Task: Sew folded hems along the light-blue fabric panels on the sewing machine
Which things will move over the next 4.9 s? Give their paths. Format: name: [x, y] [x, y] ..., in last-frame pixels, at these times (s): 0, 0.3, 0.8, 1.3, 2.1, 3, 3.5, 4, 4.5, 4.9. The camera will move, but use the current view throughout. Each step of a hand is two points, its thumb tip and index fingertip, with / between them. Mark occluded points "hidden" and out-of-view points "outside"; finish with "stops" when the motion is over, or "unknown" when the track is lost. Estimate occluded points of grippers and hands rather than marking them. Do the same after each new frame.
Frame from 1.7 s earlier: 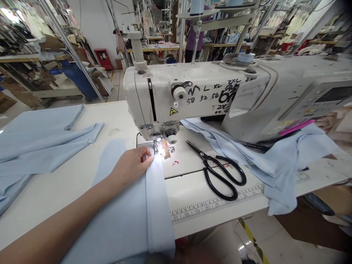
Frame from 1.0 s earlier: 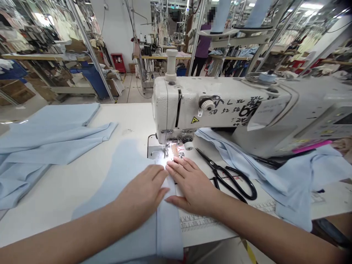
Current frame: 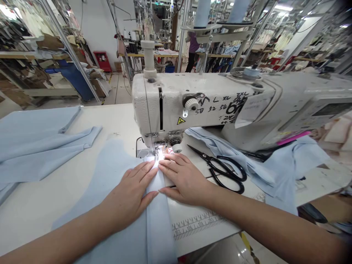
light-blue fabric panel: [121, 205] [122, 197] [119, 192] [119, 204] [119, 226] [109, 213] [107, 222] [107, 200] stops
left hand: [156, 189]/[159, 169] [155, 188]/[158, 167] [153, 186]/[161, 168] [153, 190]/[161, 170] outside [154, 232]/[166, 209] [152, 190]/[162, 176] [151, 210]/[162, 191] [152, 223]/[165, 205] [154, 207]/[162, 188]
right hand: [159, 191]/[158, 167] [158, 188]/[156, 164] [159, 189]/[157, 168] [165, 181]/[162, 168] outside/[177, 249] outside/[167, 260] [168, 232]/[160, 206] outside outside outside/[163, 242]

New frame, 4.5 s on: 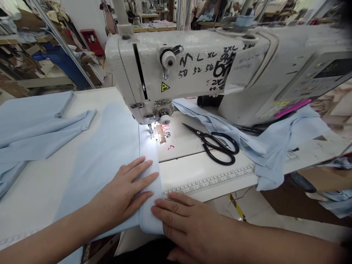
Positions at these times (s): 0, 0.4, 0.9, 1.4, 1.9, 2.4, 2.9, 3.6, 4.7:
light-blue fabric panel: [105, 172] [104, 172] [108, 171] [107, 188] [111, 188] [114, 186] [115, 184] [106, 190] [104, 161]
left hand: [146, 189]/[158, 176] [148, 177]/[155, 161] [147, 244]/[159, 193] [149, 237]/[167, 231] [155, 248]/[169, 240] [157, 250]/[170, 247] [161, 252]/[172, 247] [163, 250]/[171, 255] [144, 177]/[155, 167]
right hand: [167, 258]/[160, 226] [162, 228]/[156, 203] [170, 260]/[163, 230] [169, 229]/[168, 227] [170, 257]/[172, 258] [170, 254]/outside [185, 241]/outside [178, 249]/[169, 246] [158, 214]/[161, 217]

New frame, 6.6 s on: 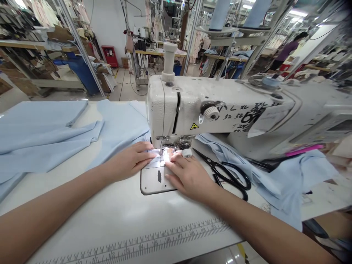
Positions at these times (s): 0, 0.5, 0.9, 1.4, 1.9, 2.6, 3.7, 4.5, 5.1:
light-blue fabric panel: [121, 132] [122, 141] [83, 230] [95, 214] [101, 206] [105, 195] [107, 198] [102, 200] [104, 204]
left hand: [150, 158]/[156, 158] [127, 153]/[120, 140] [132, 215]/[119, 210] [159, 197]/[161, 173] [159, 193]/[162, 170] [156, 190]/[163, 168] [155, 189]/[163, 168] [156, 189]/[162, 170] [155, 173]/[159, 157]
right hand: [167, 173]/[165, 165] [174, 167]/[172, 165] outside/[148, 224] [168, 190]/[164, 172] [168, 186]/[164, 170] [168, 189]/[164, 171] [173, 183]/[168, 172] [169, 192]/[165, 173] [172, 175]/[169, 162]

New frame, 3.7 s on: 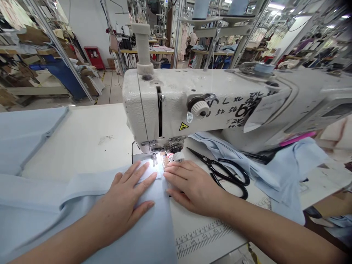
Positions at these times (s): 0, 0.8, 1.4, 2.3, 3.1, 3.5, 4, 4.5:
light-blue fabric panel: [91, 220] [84, 226] [85, 235] outside hidden hidden hidden hidden
black scissors: [220, 170] [220, 170] [220, 170] [212, 167] outside outside outside [198, 170]
left hand: [150, 199]/[156, 174] [150, 200]/[156, 177] [148, 181]/[152, 162] [141, 150]/[143, 147] unknown
right hand: [167, 191]/[162, 179] [164, 201]/[159, 180] [167, 181]/[162, 167] [230, 184]/[217, 169] unknown

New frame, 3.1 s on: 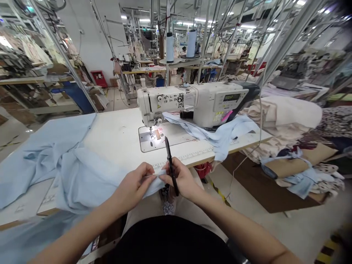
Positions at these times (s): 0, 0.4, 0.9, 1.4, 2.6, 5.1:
light-blue fabric panel: [96, 183] [96, 192] [98, 198] [109, 197] [143, 223] [143, 217]
light-blue fabric panel: [41, 163] [41, 163] [41, 163] [41, 163] [41, 163] [192, 160]
black scissors: [172, 169] [183, 199] [177, 213] [182, 145] [189, 142] [189, 142]
left hand: [155, 175]/[154, 174] [161, 192]/[159, 198] [162, 204]/[160, 210] [173, 199]/[171, 208] [99, 222]/[98, 227] [186, 151]/[176, 133]
right hand: [157, 178]/[166, 170] [177, 216]/[185, 205] [175, 230]/[187, 225] [186, 153]/[188, 148] [175, 191]/[173, 187] [183, 131]/[172, 132]

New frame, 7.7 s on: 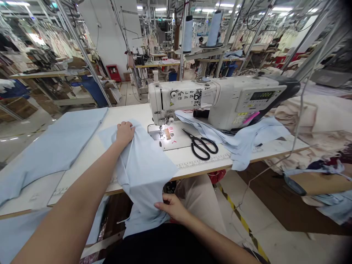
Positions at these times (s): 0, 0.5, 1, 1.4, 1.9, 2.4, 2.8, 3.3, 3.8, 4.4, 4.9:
light-blue fabric panel: [143, 165] [124, 126] [122, 168] [134, 171] [133, 170] [129, 153] [131, 166] [137, 168] [127, 176] [141, 165] [136, 171]
left hand: [136, 127]/[133, 125] [97, 83]/[99, 82] [122, 138]/[122, 135] [143, 143]/[142, 136] [135, 126]/[133, 123] [96, 113]/[94, 109] [143, 148]/[141, 137] [150, 172]/[155, 158] [125, 144]/[125, 145] [131, 153]/[138, 141] [153, 166]/[157, 154]
right hand: [154, 206]/[154, 208] [167, 187]/[165, 193] [154, 210]/[153, 212] [167, 241]/[163, 233] [153, 205]/[154, 208] [145, 201]/[141, 204] [161, 206]/[159, 197] [157, 210]/[154, 191] [158, 200]/[153, 200] [160, 163]/[163, 161] [168, 147]/[164, 145]

